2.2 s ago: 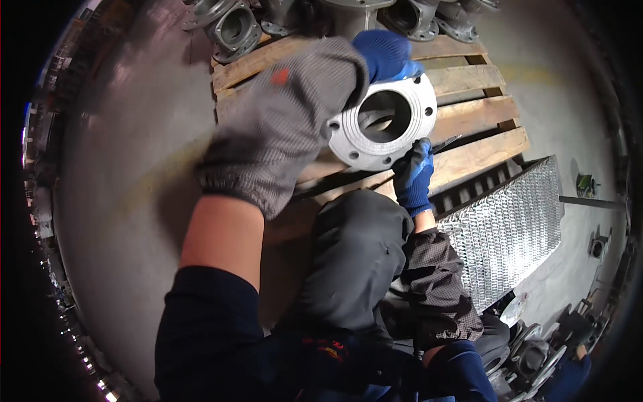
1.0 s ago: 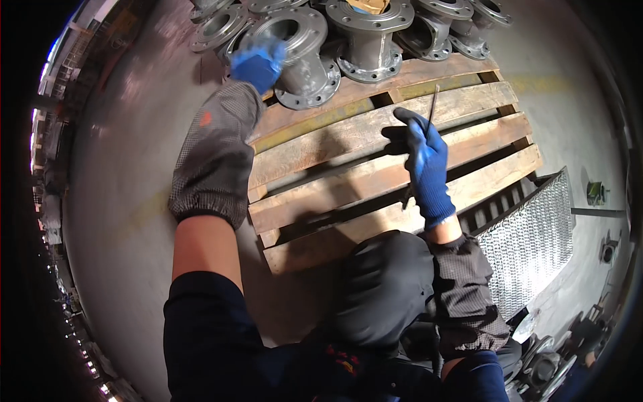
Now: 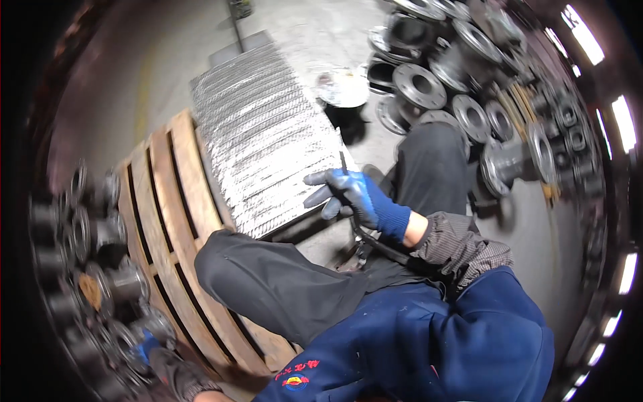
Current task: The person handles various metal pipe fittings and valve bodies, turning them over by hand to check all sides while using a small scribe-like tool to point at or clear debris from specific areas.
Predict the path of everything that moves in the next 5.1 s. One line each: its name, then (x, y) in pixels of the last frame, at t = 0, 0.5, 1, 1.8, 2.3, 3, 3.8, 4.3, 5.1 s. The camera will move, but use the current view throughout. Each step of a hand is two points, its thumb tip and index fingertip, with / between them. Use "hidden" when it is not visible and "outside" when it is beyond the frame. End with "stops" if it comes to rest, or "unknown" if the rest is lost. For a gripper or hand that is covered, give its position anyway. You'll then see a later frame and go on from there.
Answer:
gray flanged valve body: (517, 161) (517, 161) (517, 161) (518, 160) (510, 180) (467, 147) (272, 128) (256, 136) (256, 157)
thin metal scribe tool: (349, 191) (464, 165) (546, 206) (531, 193) (532, 212) (508, 164) (332, 103) (395, 39) (319, 76)
left hand: (140, 290)/(136, 291) (162, 146)/(169, 146) (343, 59)/(345, 65) (523, 142)/(523, 144) (520, 154)/(507, 157) (459, 116)/(449, 122) (213, 136)/(222, 129) (191, 133)/(204, 132) (202, 132)/(208, 124)
right hand: (332, 171)/(312, 182) (470, 141)/(428, 136) (560, 191)/(549, 187) (538, 180)/(533, 173) (524, 206)/(519, 199) (504, 166)/(491, 157) (317, 99)/(308, 101) (366, 9)/(348, 13) (307, 62)/(296, 77)

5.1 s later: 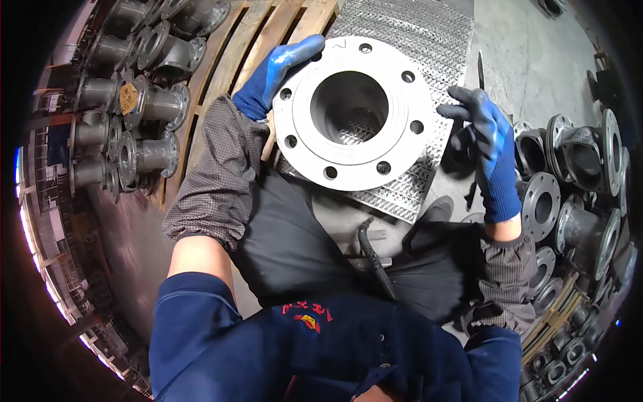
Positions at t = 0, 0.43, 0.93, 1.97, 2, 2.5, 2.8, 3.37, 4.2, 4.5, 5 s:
gray flanged valve body: (352, 116) (418, 167) (429, 191) (336, 112) (330, 115) (318, 132) (332, 131) (332, 120) (306, 129) (313, 147) (340, 129)
thin metal scribe tool: (479, 121) (502, 143) (501, 161) (416, 69) (409, 71) (386, 139) (483, 133) (409, 179) (399, 154) (405, 186) (423, 158)
left hand: (313, 53)/(330, 47) (402, 132)/(405, 103) (429, 165)/(412, 139) (265, 76)/(279, 79) (263, 82)/(276, 83) (267, 106)/(293, 92) (272, 106)/(281, 87) (251, 103)/(278, 87) (221, 111)/(244, 98) (225, 118)/(251, 114) (289, 128)/(282, 86)
right hand: (483, 96)/(458, 92) (481, 142)/(482, 124) (490, 158)/(491, 136) (394, 57)/(393, 57) (388, 69)/(389, 64) (355, 117)/(348, 105) (488, 99)/(457, 91) (415, 135)/(401, 141) (397, 109)/(383, 108) (406, 124)/(386, 127) (431, 103)/(410, 105)

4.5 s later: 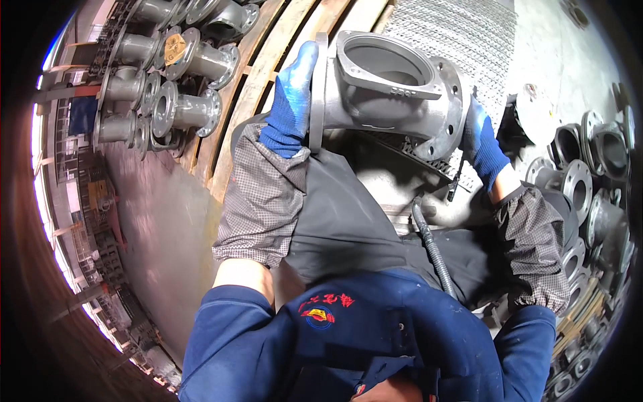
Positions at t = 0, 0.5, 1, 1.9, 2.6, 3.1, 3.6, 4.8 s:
gray flanged valve body: (387, 95) (413, 83) (422, 64) (420, 83) (418, 60) (414, 57) (426, 60) (409, 48)
thin metal scribe tool: (464, 151) (478, 129) (464, 163) (485, 136) (489, 134) (515, 126) (516, 97) (435, 27)
left hand: (311, 46)/(335, 50) (380, 61)/(375, 24) (391, 47)/(404, 10) (375, 22)/outside (382, 16)/outside (367, 31)/outside (387, 53)/(386, 2) (379, 54)/(367, 9)
right hand: (468, 90)/(447, 94) (486, 77)/(467, 78) (467, 108)/(454, 110) (492, 97)/(479, 94) (499, 95)/(478, 89) (523, 86)/(499, 84) (528, 43)/(495, 41) (430, 35)/(427, 12)

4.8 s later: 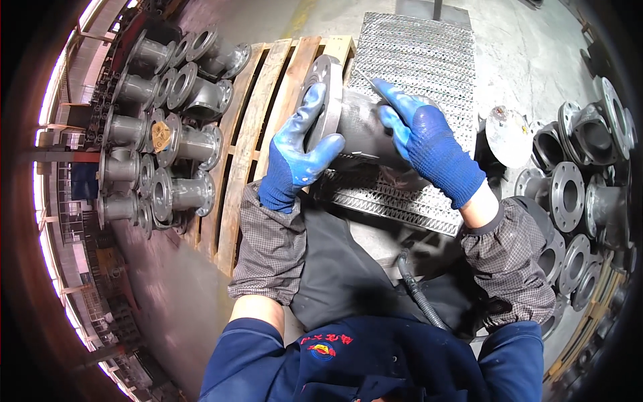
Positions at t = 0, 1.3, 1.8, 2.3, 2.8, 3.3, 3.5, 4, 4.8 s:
gray flanged valve body: (366, 126) (361, 128) (387, 134) (397, 133) (409, 126) (355, 128) (353, 132) (386, 139) (412, 150)
thin metal scribe tool: (387, 97) (372, 77) (384, 76) (420, 90) (466, 134) (419, 122) (414, 136) (454, 154) (485, 181)
left hand: (338, 139)/(320, 93) (344, 152)/(326, 101) (369, 154)/(357, 103) (399, 151)/(382, 91) (357, 89)/(388, 89) (297, 107)/(318, 100) (300, 116)/(316, 115) (428, 195)/(419, 155) (332, 123)/(360, 123)
right hand: (382, 109)/(377, 81) (382, 94)/(368, 64) (367, 73)/(368, 57) (412, 91)/(414, 70) (463, 111)/(464, 104) (414, 96)/(403, 97) (401, 109)/(398, 110) (449, 124)/(444, 118) (486, 158)/(477, 150)

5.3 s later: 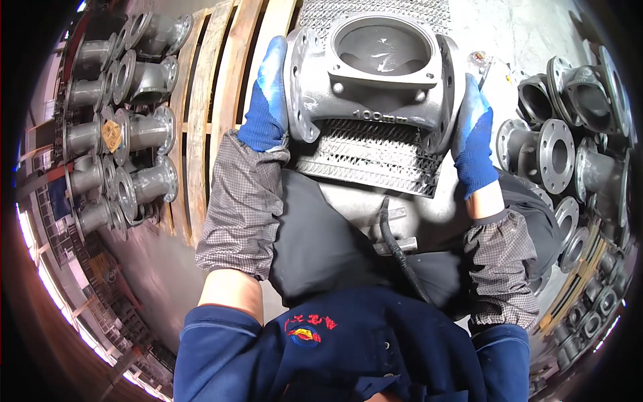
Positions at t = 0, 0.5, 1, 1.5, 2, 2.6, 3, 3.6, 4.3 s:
gray flanged valve body: (372, 82) (375, 76) (344, 118) (339, 137) (346, 108) (349, 78) (327, 102) (340, 122) (341, 88)
thin metal scribe tool: (472, 100) (464, 124) (387, 193) (379, 213) (404, 178) (396, 177) (404, 167) (427, 143) (401, 168)
left hand: (279, 41)/(311, 38) (290, 46)/(313, 37) (286, 110)/(260, 74) (273, 133)/(248, 90) (306, 131)/(268, 59) (275, 64)/(302, 30) (258, 109)/(254, 69) (264, 124)/(279, 72) (311, 65)/(261, 18)
right hand: (470, 79)/(454, 77) (469, 91)/(454, 81) (424, 136)/(407, 131) (408, 159)/(395, 150) (430, 111)/(413, 103) (416, 113)/(404, 118) (419, 112)/(404, 113) (453, 93)/(436, 92) (423, 111)/(408, 114)

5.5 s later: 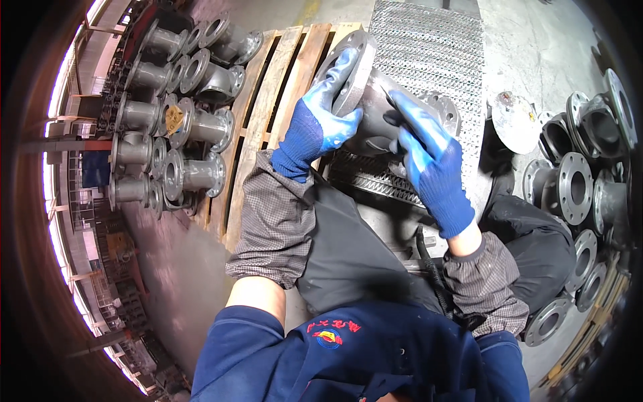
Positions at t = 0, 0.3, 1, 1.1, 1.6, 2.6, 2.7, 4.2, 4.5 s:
thin metal scribe tool: (402, 116) (396, 102) (397, 100) (399, 101) (399, 96) (376, 93) (376, 94) (419, 184) (425, 176)
left hand: (358, 109)/(351, 55) (357, 109)/(352, 56) (362, 109)/(354, 56) (363, 109)/(357, 56) (363, 109)/(358, 55) (359, 108)/(353, 58) (357, 108)/(352, 59) (327, 37)/(337, 40) (333, 48)/(330, 23)
right hand: (407, 136)/(398, 103) (398, 120)/(388, 87) (396, 114)/(392, 85) (400, 118)/(394, 86) (406, 119)/(392, 83) (400, 124)/(385, 93) (399, 128)/(384, 98) (441, 131)/(428, 124) (448, 114)/(434, 108)

